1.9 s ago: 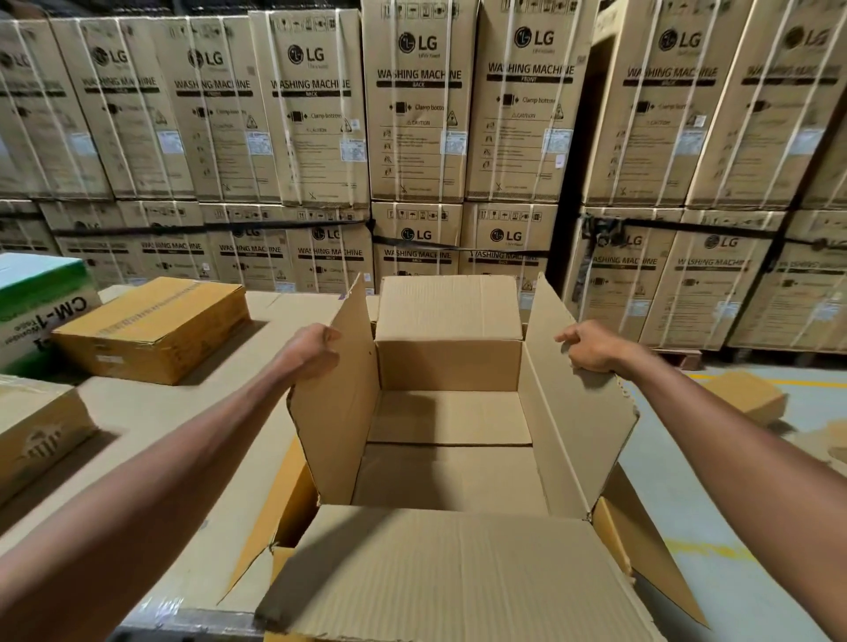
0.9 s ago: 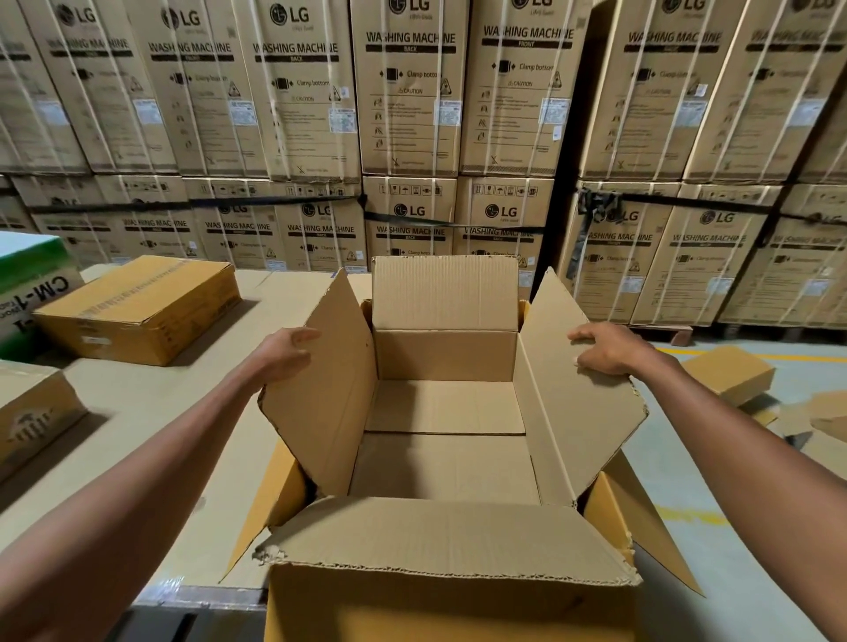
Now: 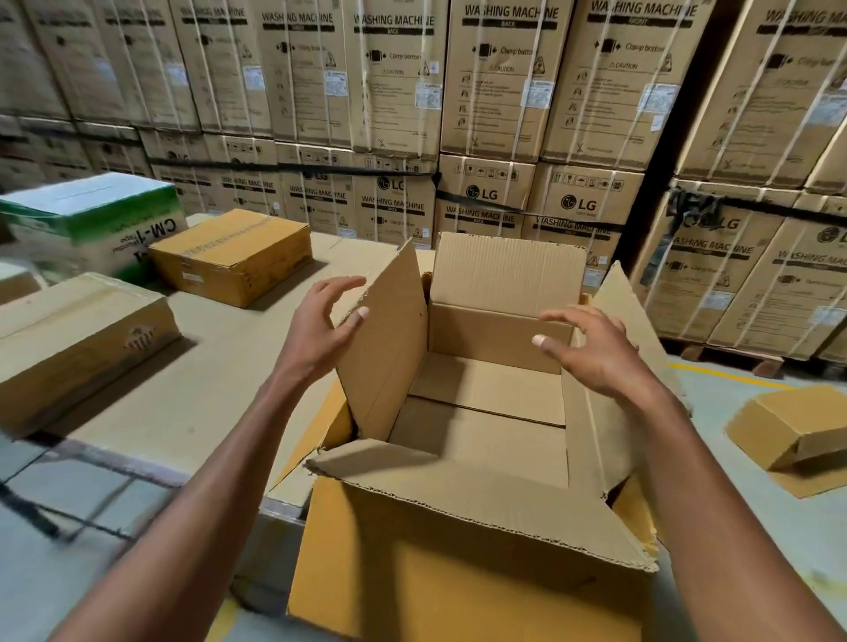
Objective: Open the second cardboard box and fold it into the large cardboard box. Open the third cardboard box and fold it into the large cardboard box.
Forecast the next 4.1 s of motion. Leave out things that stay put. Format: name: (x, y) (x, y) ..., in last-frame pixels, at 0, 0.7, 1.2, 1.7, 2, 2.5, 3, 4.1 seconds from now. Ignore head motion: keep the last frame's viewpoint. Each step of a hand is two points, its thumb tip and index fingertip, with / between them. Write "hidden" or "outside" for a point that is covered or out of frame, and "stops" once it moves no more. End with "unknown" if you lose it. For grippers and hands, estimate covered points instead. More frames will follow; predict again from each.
orange cardboard box with printed tape: (233, 255) (233, 255) (233, 255) (233, 255) (233, 255) (229, 253) (239, 258) (272, 326)
left hand: (368, 304)/(363, 277) (73, 446)/(85, 423) (49, 402)/(60, 390) (100, 329)/(111, 324) (131, 278)/(140, 276) (172, 240)/(170, 233) (175, 244)/(158, 237) (172, 320)/(168, 317)
right hand: (535, 336)/(539, 312) (166, 397)/(170, 380) (133, 394)/(134, 383) (166, 343)/(164, 335) (191, 303)/(191, 299) (225, 258)/(244, 263) (240, 264)/(250, 264) (283, 335)/(302, 336)

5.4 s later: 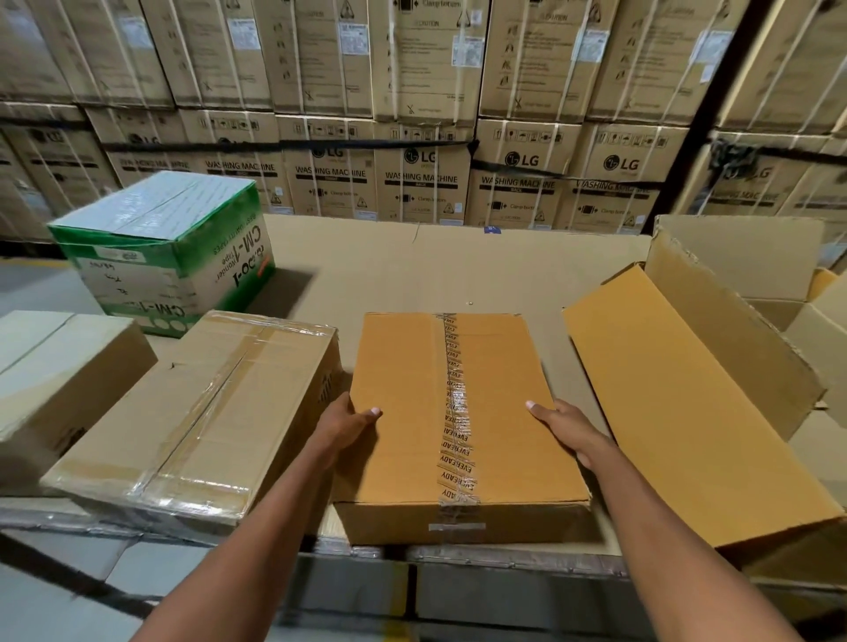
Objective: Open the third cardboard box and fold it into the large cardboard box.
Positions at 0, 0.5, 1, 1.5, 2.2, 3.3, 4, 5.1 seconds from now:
orange cardboard box with printed tape: (457, 424) (468, 363) (475, 343) (477, 342) (475, 371) (466, 403) (468, 404) (460, 400)
left hand: (377, 408)/(364, 402) (382, 389)/(360, 356) (350, 366)/(365, 359) (390, 251)/(385, 253) (379, 414)/(360, 379) (524, 412)/(496, 379) (372, 415)/(354, 402) (392, 409)/(364, 390)
right hand: (530, 404)/(537, 405) (550, 388)/(576, 362) (580, 401)/(585, 386) (593, 261)/(592, 265) (566, 442)/(598, 401) (544, 453)/(538, 427) (433, 425)/(429, 407) (484, 363)/(511, 346)

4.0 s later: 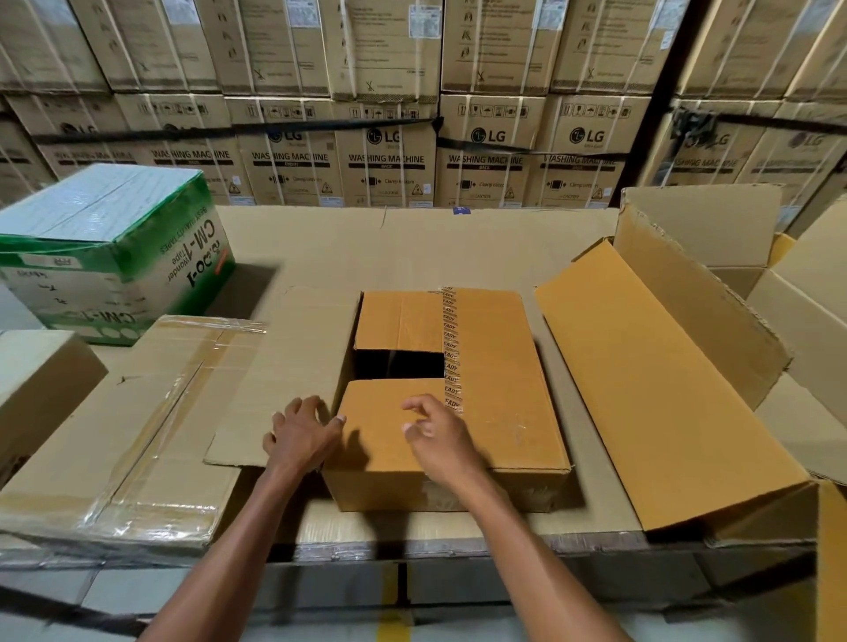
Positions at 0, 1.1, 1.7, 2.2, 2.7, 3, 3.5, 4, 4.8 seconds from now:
orange cardboard box with printed tape: (443, 394) (433, 392) (443, 396) (439, 405) (438, 418) (441, 410) (442, 401) (444, 379) (442, 393)
left hand: (342, 416)/(323, 404) (364, 409)/(333, 390) (421, 382)/(410, 374) (407, 384)/(402, 402) (425, 486)/(418, 477) (443, 440)/(434, 446) (436, 375)/(433, 349) (447, 289)/(430, 252) (429, 330)/(410, 307)
right hand: (406, 423)/(401, 405) (455, 355)/(483, 335) (567, 412)/(588, 403) (594, 372)/(589, 373) (474, 519)/(470, 460) (470, 496)/(475, 469) (470, 468)/(470, 429) (454, 483)/(462, 453) (465, 467)/(468, 446)

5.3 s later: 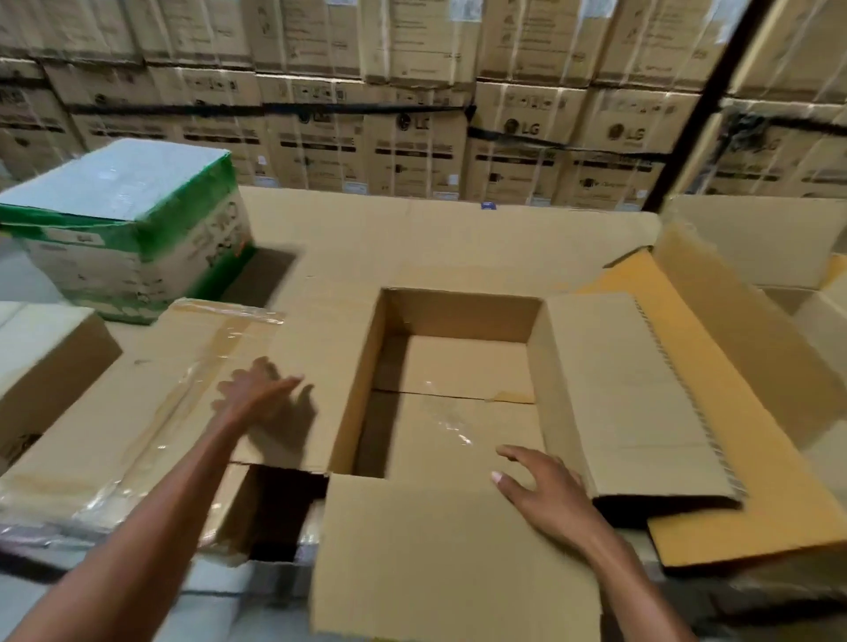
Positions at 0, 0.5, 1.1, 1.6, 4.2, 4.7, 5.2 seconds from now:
orange cardboard box with printed tape: (450, 404) (456, 417) (450, 411) (453, 414) hidden hidden outside
left hand: (301, 377)/(265, 368) (310, 344)/(297, 301) (341, 340)/(339, 292) (337, 335)/(350, 292) unknown
right hand: (495, 470)/(495, 445) (609, 385)/(624, 364) (628, 390)/(661, 379) (605, 337)/(592, 317) unknown

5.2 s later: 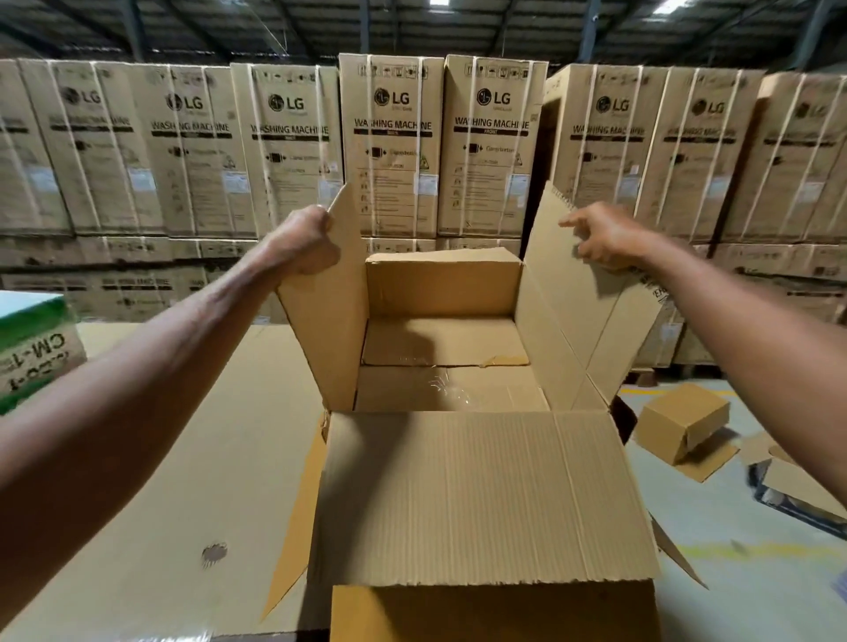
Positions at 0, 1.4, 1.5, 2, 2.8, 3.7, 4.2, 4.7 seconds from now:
orange cardboard box with printed tape: (447, 371) (465, 444) (464, 447) (464, 449) (471, 456) (451, 481) (451, 481) hidden
left hand: (323, 253)/(334, 237) (360, 392)/(368, 355) (360, 398)/(368, 359) (362, 397)/(373, 363) (348, 404)/(363, 390) (157, 599)/(161, 564) outside outside
right hand: (582, 255)/(562, 219) (558, 375)/(536, 349) (556, 383)/(535, 356) (556, 386)/(540, 361) (581, 399)/(573, 394) (340, 477)/(330, 462) outside outside

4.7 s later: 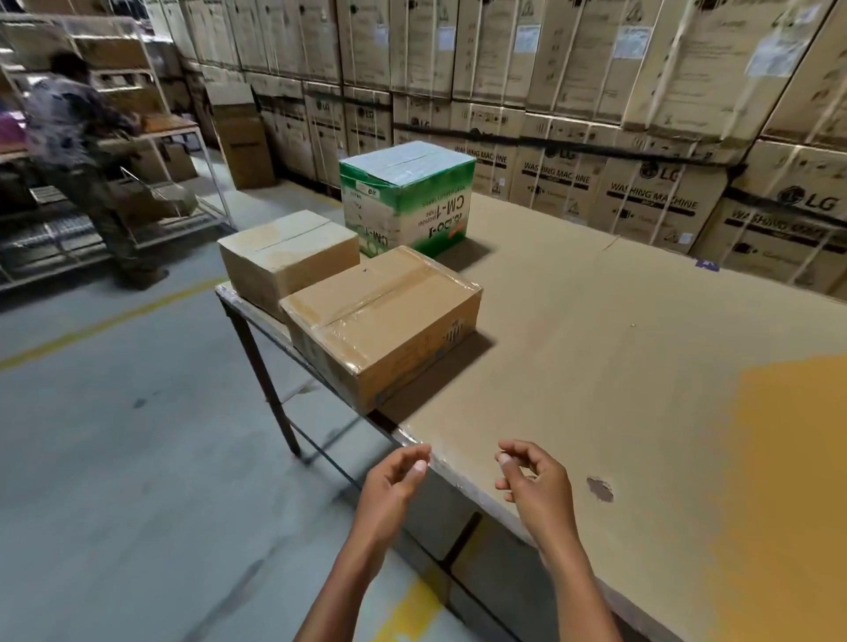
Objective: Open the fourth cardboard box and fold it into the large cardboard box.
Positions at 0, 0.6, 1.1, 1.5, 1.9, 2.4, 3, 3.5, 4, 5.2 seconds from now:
tan cardboard box with clear tape: (384, 322) (384, 322) (384, 322) (383, 318) (384, 318) (377, 318) (385, 283) (411, 245) (385, 223) (415, 322)
left hand: (424, 467)/(432, 452) (415, 335)/(423, 332) (390, 256)/(397, 254) (373, 266)/(376, 265) (368, 272)/(373, 261) (363, 271)/(369, 259) (361, 245)/(355, 216) (349, 232)/(357, 231) (353, 161)/(375, 189) (323, 336)/(349, 325)
right hand: (505, 457)/(499, 447) (463, 352)/(459, 344) (441, 306)/(451, 298) (433, 308)/(463, 298) (431, 305)/(462, 307) (432, 307)/(447, 306) (445, 275)/(473, 265) (448, 282)/(467, 255) (465, 201)/(448, 214) (414, 401)/(448, 383)

